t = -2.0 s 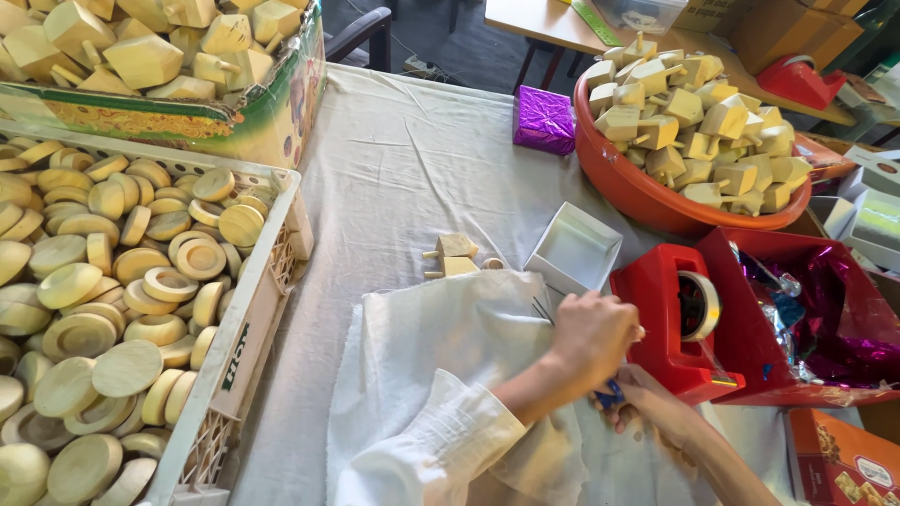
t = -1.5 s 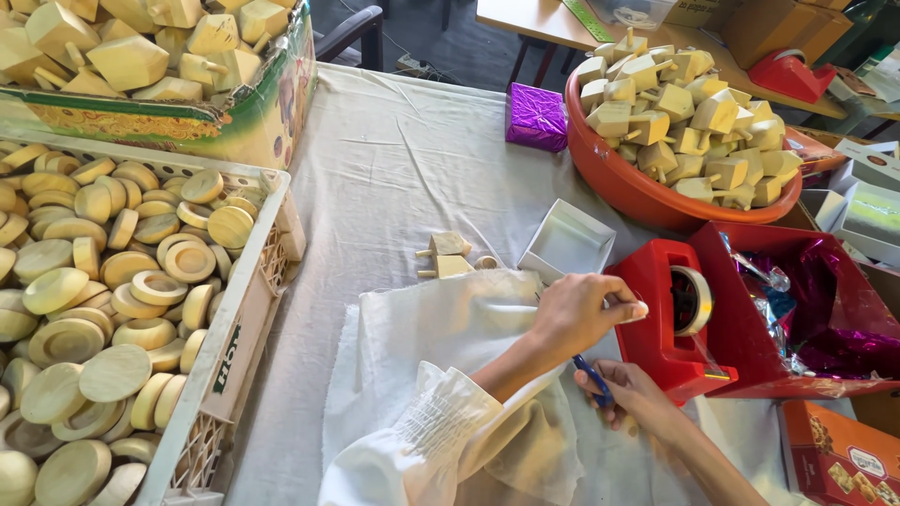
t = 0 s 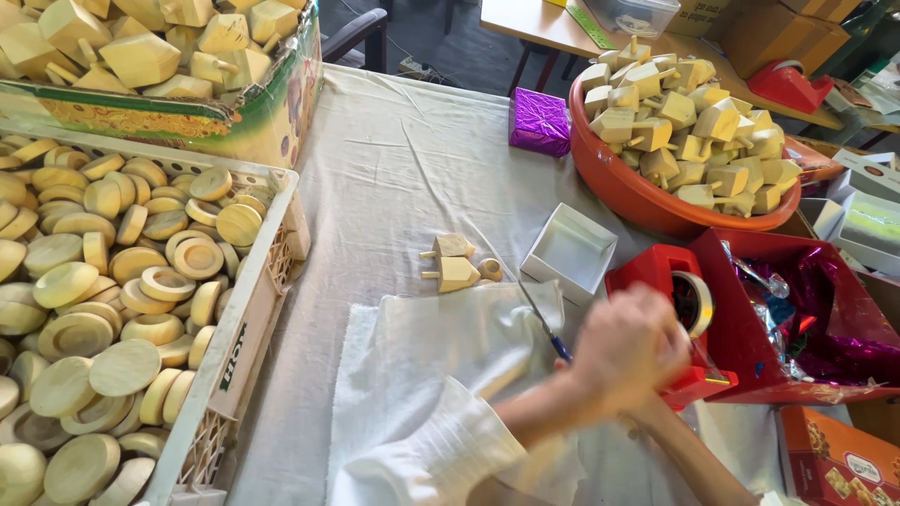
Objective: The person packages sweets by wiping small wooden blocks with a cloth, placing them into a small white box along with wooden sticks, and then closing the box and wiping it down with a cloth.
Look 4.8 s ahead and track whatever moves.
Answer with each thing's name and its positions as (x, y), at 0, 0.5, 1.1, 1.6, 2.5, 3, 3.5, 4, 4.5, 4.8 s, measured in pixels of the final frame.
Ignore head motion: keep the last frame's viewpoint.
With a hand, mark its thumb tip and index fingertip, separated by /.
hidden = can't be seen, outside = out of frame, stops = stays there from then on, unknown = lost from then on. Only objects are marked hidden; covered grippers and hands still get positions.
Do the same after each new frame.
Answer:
blue-handled scissors: (553, 339) (584, 396) (577, 358) (569, 352) (575, 363) (558, 359) (615, 432) (680, 454) stops
white wiping cloth: (450, 351) (483, 377) (488, 374) (497, 391) (514, 394) (551, 417) stops
small white cloth scrap: hidden hidden (551, 299) (563, 307) (586, 323) (606, 305) (600, 282) (611, 348) (589, 333) (696, 333)
left hand: (675, 333)/(663, 332) (555, 270)/(544, 275) (533, 307)/(535, 291) (597, 310)/(582, 298) (589, 319)/(576, 313) (626, 286)/(610, 283) (610, 279)/(617, 266) (602, 355)/(627, 334) (636, 253)/(633, 233) (644, 273)/(643, 262)
right hand: (567, 367)/(571, 379) (587, 435)/(623, 436) (584, 374)/(585, 404) (569, 363)/(572, 390) (568, 358)/(574, 375) (560, 377)/(579, 382) (644, 478)/(653, 437) (653, 431)/(656, 424) (590, 357)/(582, 341) (713, 367)/(705, 352)

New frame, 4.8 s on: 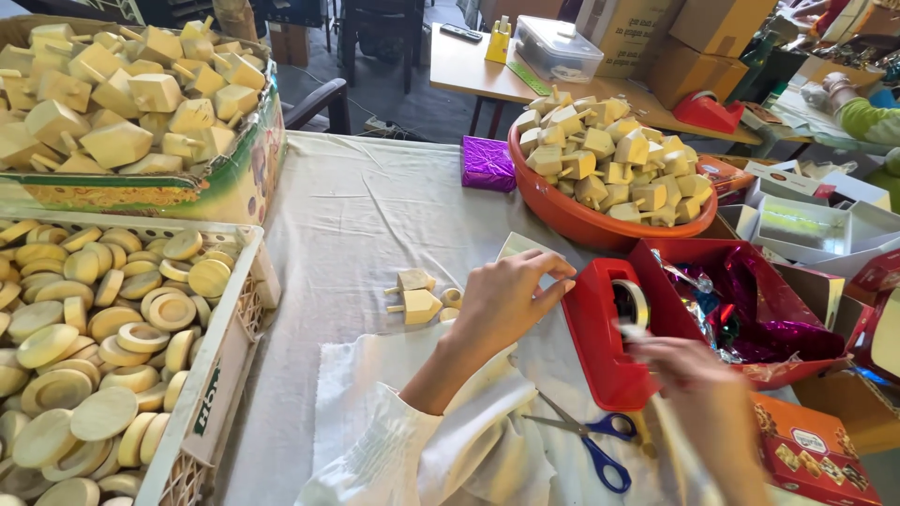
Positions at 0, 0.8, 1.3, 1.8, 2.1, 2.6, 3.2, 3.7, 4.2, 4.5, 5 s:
white wiping cloth: (457, 422) (446, 428) (484, 458) (597, 316) (601, 307) (557, 284) (461, 348) (468, 359) (454, 362) (467, 365) (471, 398)
small white open box: (523, 247) (523, 247) (523, 247) (513, 259) (497, 267) (470, 356) (453, 366) (467, 365) (473, 368) stops
left hand: (570, 285)/(569, 276) (451, 413)/(415, 395) (509, 377)/(500, 370) (536, 334)/(495, 266) (525, 331)/(483, 272) (467, 409)/(432, 323) (457, 408)/(425, 327) (454, 415)/(422, 325) (461, 420)/(425, 324) stops
right hand: (652, 362)/(643, 349) (589, 444)/(586, 416) (513, 463)/(546, 346) (602, 311)/(606, 292) (596, 314)/(605, 288) (577, 277)/(605, 272) (465, 364)/(446, 337) (472, 389)/(454, 397) (458, 390)/(439, 397) (452, 382)/(435, 363) (476, 402)/(454, 391)

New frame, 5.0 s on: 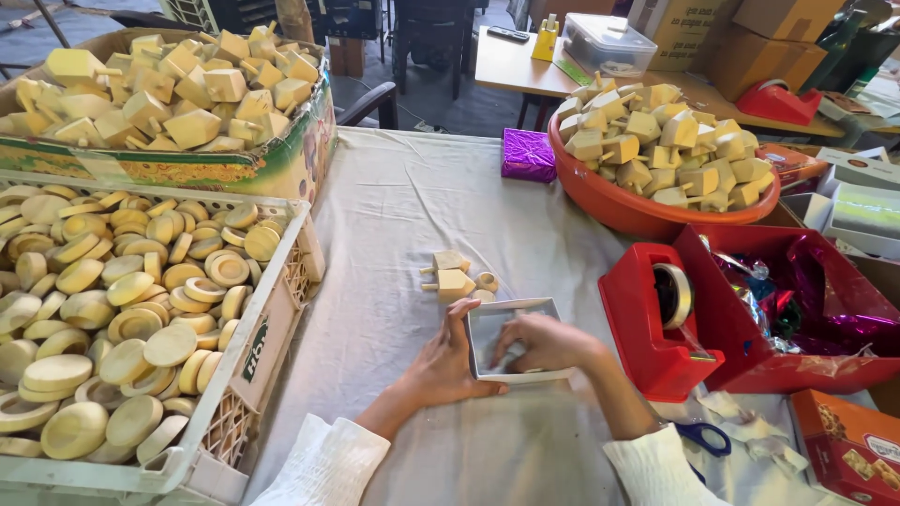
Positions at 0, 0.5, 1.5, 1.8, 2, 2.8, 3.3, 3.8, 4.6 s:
white wiping cloth: (509, 354) (523, 316) (520, 319) (514, 355) (483, 359) (498, 301) (488, 343) (488, 340) (514, 357)
right hand: (517, 375)/(496, 363) (531, 327)/(524, 320) (524, 325)/(520, 321) (514, 343)/(519, 349) (484, 360)/(485, 363) (478, 353)/(467, 325) (499, 366)/(492, 370) (493, 367)/(474, 360) (517, 345)/(523, 350)

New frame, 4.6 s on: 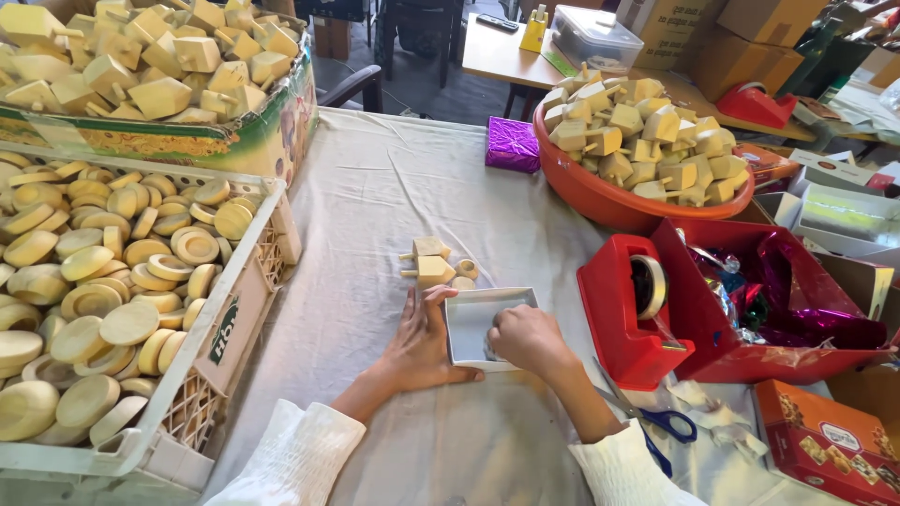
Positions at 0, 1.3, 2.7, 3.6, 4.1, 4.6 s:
white wiping cloth: (494, 344) (566, 253) stops
small white open box: (489, 329) (481, 349) (481, 349) (470, 344) (477, 338) (477, 338)
wooden block with stick: (435, 270) (435, 270) hidden (443, 323) stops
left hand: (479, 378)/(450, 290) (410, 288)/(406, 260) (474, 335)/(483, 323) (432, 297)/(426, 287) (424, 295)/(418, 298) (432, 246)/(417, 227)
right hand: (498, 332)/(503, 337) (510, 283)/(510, 264) (470, 336)/(466, 307) (456, 338)/(468, 330) (456, 334)/(466, 331) (490, 288)/(495, 288)

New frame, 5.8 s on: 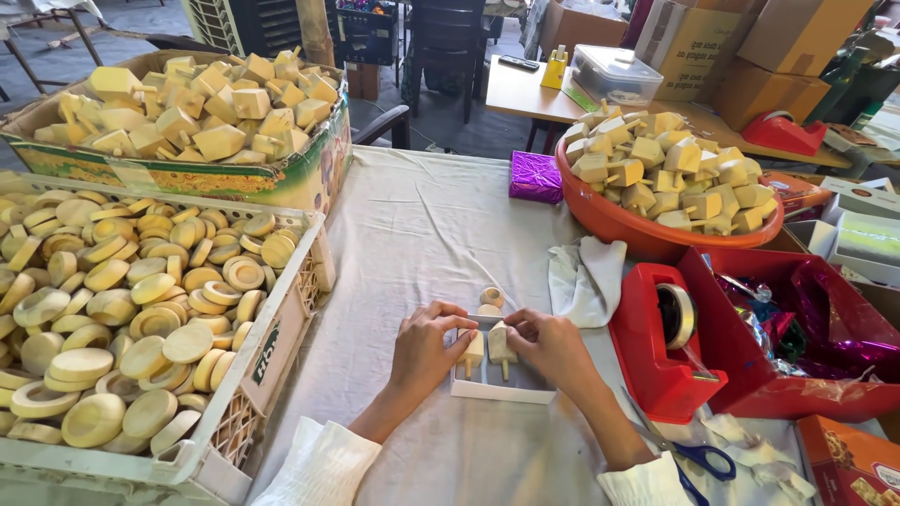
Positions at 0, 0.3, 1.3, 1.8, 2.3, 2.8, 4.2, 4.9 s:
wooden block with stick: (502, 343) (502, 345) (531, 346) stops
small round wooden disc: (492, 297) (492, 297) (492, 297) hidden hidden hidden (521, 300) (500, 369)
small round wooden disc: (488, 311) (488, 311) (488, 311) hidden hidden hidden (505, 311) (477, 289)
left hand: (473, 334)/(473, 328) (481, 353)/(473, 329) (484, 360)/(472, 327) (494, 300)/(501, 295) (482, 313)/(494, 308) (467, 317)/(465, 296) (513, 324)/(512, 303) (470, 282)/(473, 277)
right hand: (510, 332)/(509, 320) (501, 348)/(499, 324) (516, 361)/(523, 332) (563, 306)/(554, 299) (565, 317)/(552, 309) (563, 320)/(563, 306) (533, 303)/(524, 305) (504, 366)/(509, 361)

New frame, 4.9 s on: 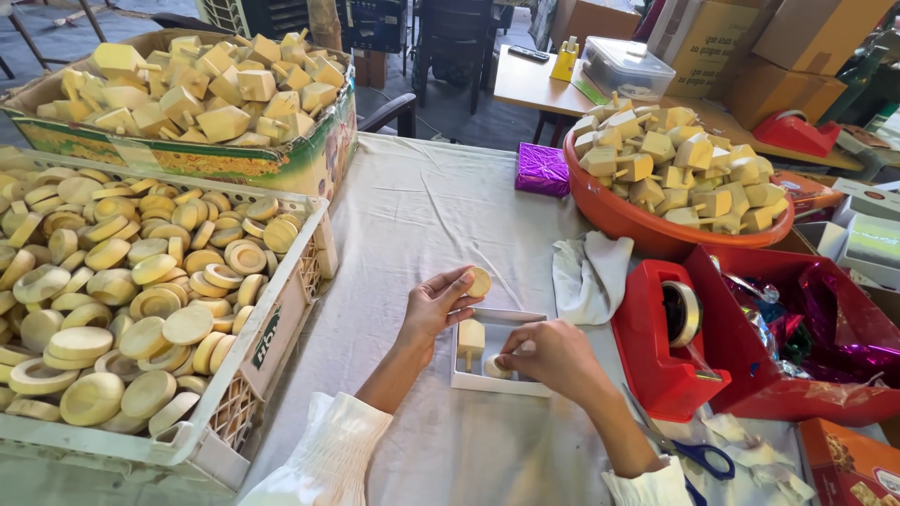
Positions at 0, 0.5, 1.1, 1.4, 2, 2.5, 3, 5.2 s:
small round wooden disc: (477, 282) (483, 282) (486, 285) (503, 312) (505, 331) stops
left hand: (469, 276)/(473, 271) (478, 280)/(478, 271) (486, 287)/(484, 276) (508, 329)/(507, 313) (507, 347)/(502, 302) (489, 302)/(486, 285) (483, 299)/(483, 284) (479, 284)/(476, 271)
right hand: (502, 362)/(507, 357) (491, 370)/(489, 357) (517, 327)/(508, 322) (519, 310)/(518, 301) (527, 301)/(531, 296) (527, 339)/(504, 333) (515, 334)/(506, 332) outside

